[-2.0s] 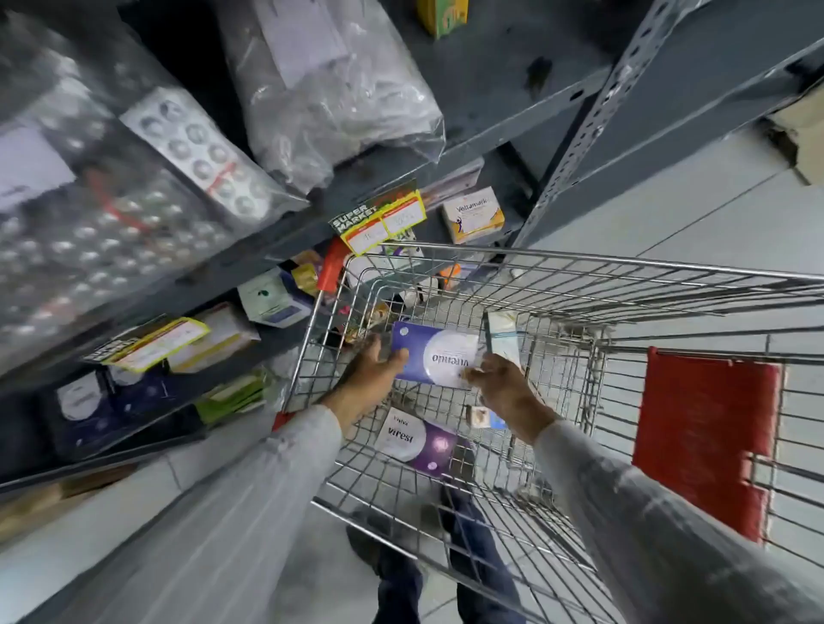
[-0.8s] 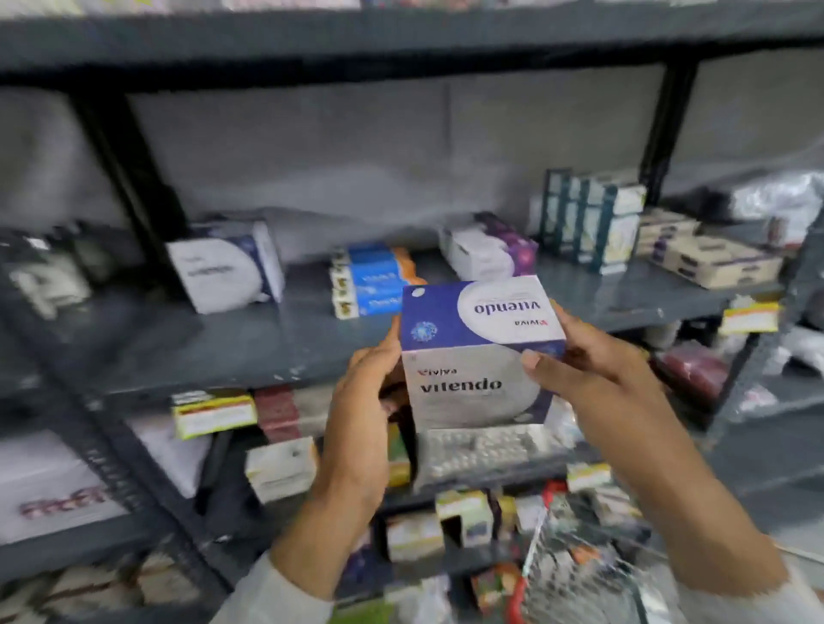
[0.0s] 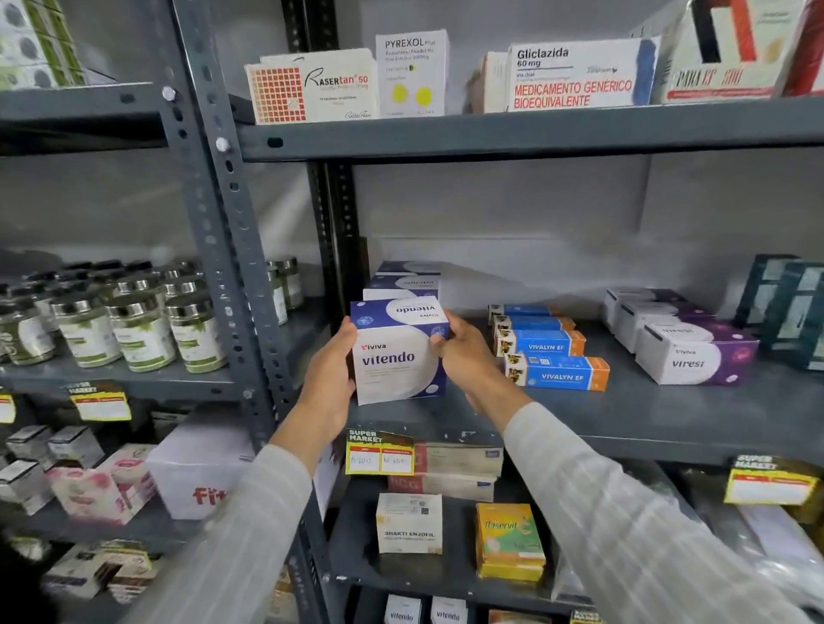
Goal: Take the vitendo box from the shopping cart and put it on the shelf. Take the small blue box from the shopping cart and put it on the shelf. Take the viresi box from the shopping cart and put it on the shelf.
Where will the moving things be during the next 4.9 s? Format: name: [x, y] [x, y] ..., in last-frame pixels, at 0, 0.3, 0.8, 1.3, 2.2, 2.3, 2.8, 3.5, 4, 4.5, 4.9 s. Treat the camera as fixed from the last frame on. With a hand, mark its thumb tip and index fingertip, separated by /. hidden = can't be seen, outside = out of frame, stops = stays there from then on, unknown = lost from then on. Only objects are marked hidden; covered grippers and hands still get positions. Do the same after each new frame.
small blue and orange Vivalyn box: outside outside outside outside outside outside [677, 437] [559, 402] [547, 397] stops
left hand: [355, 325]/[367, 317] [335, 355]/[338, 333] outside outside outside outside [551, 436]/[524, 408] [530, 428]/[503, 400] outside/[721, 613] outside outside
right hand: [431, 329]/[436, 310] [480, 361]/[480, 328] outside outside outside outside [746, 471]/[735, 420] [621, 415]/[609, 380] outside/[818, 606] outside outside

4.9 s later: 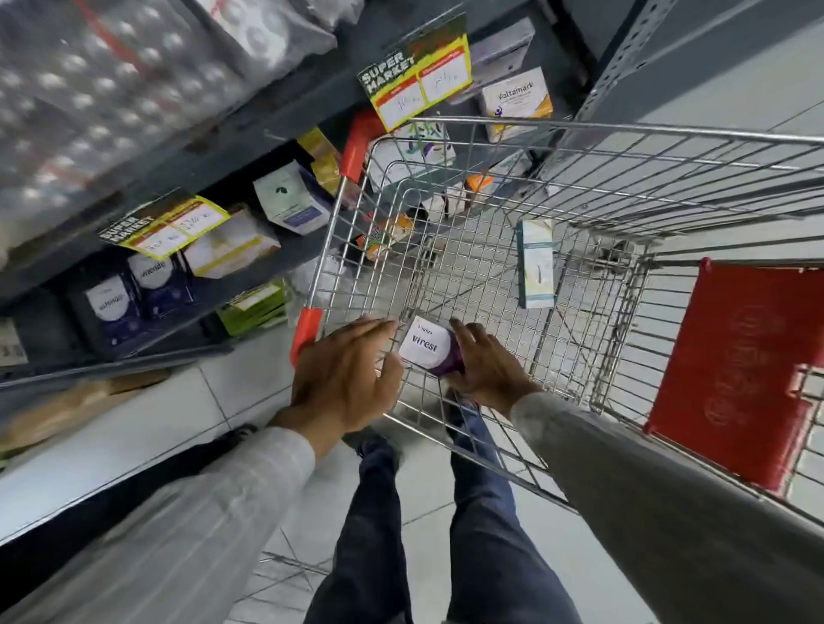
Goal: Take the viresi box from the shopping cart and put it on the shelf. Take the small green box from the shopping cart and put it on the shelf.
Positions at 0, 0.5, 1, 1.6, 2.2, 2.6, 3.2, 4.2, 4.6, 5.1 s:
purple and white viresi box: [431, 346] [450, 328] [476, 299] hidden hidden hidden hidden hidden hidden hidden
small teal green and white box: [536, 264] [536, 264] [536, 264] [536, 264] [536, 264] [536, 264] [536, 264] outside hidden hidden
left hand: [393, 352]/[394, 323] [391, 354]/[391, 323] [384, 328]/[380, 274] unknown
right hand: [442, 378]/[453, 319] [461, 372]/[470, 303] [501, 359]/[514, 267] unknown

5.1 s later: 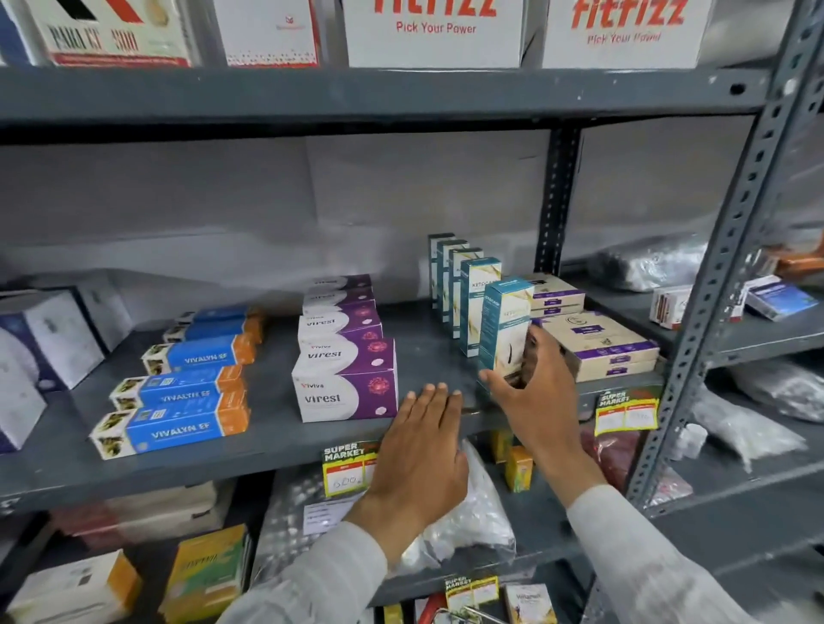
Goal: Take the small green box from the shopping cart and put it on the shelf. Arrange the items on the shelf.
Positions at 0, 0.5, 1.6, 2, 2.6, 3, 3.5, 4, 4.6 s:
blue and white vitendo box: [15, 401] [15, 401] [27, 396] outside outside stops
small blue and orange Vivalyn box: [170, 423] [170, 423] [170, 423] [170, 423] [170, 424] [154, 426] [145, 428] stops
left hand: [465, 438]/[456, 381] [216, 471]/[223, 423] outside outside [48, 475]/[67, 430] [36, 477]/[68, 434] [13, 457]/[29, 421] [292, 435]/[282, 396] [308, 438]/[287, 406]
right hand: [484, 371]/[528, 331] [282, 448]/[288, 418] outside outside [190, 431]/[191, 394] [174, 442]/[177, 409] [193, 428]/[186, 392] [356, 394]/[386, 332] [366, 397]/[378, 334]

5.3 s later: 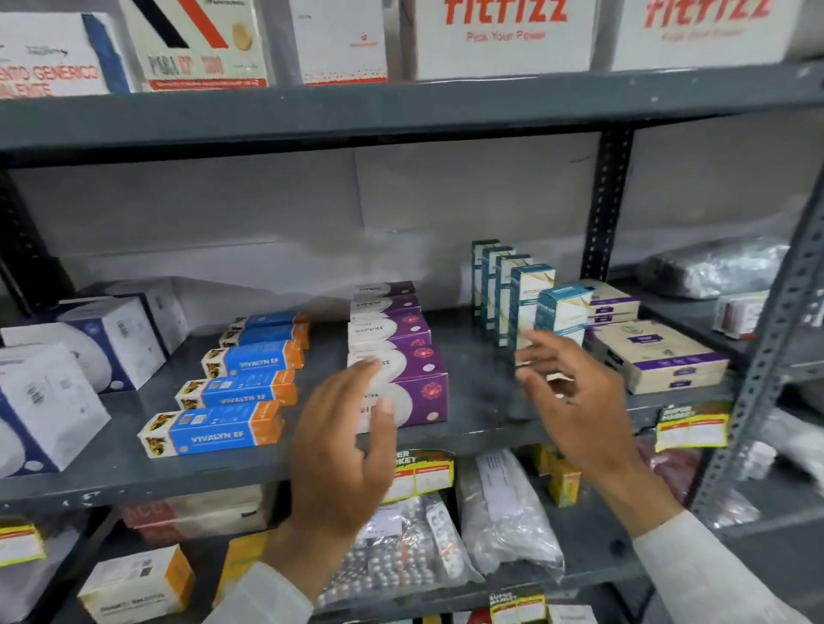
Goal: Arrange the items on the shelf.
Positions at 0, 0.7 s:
left hand: [381, 396]/[375, 359] [536, 427]/[504, 380]
right hand: [521, 369]/[526, 331] [534, 377]/[575, 339]

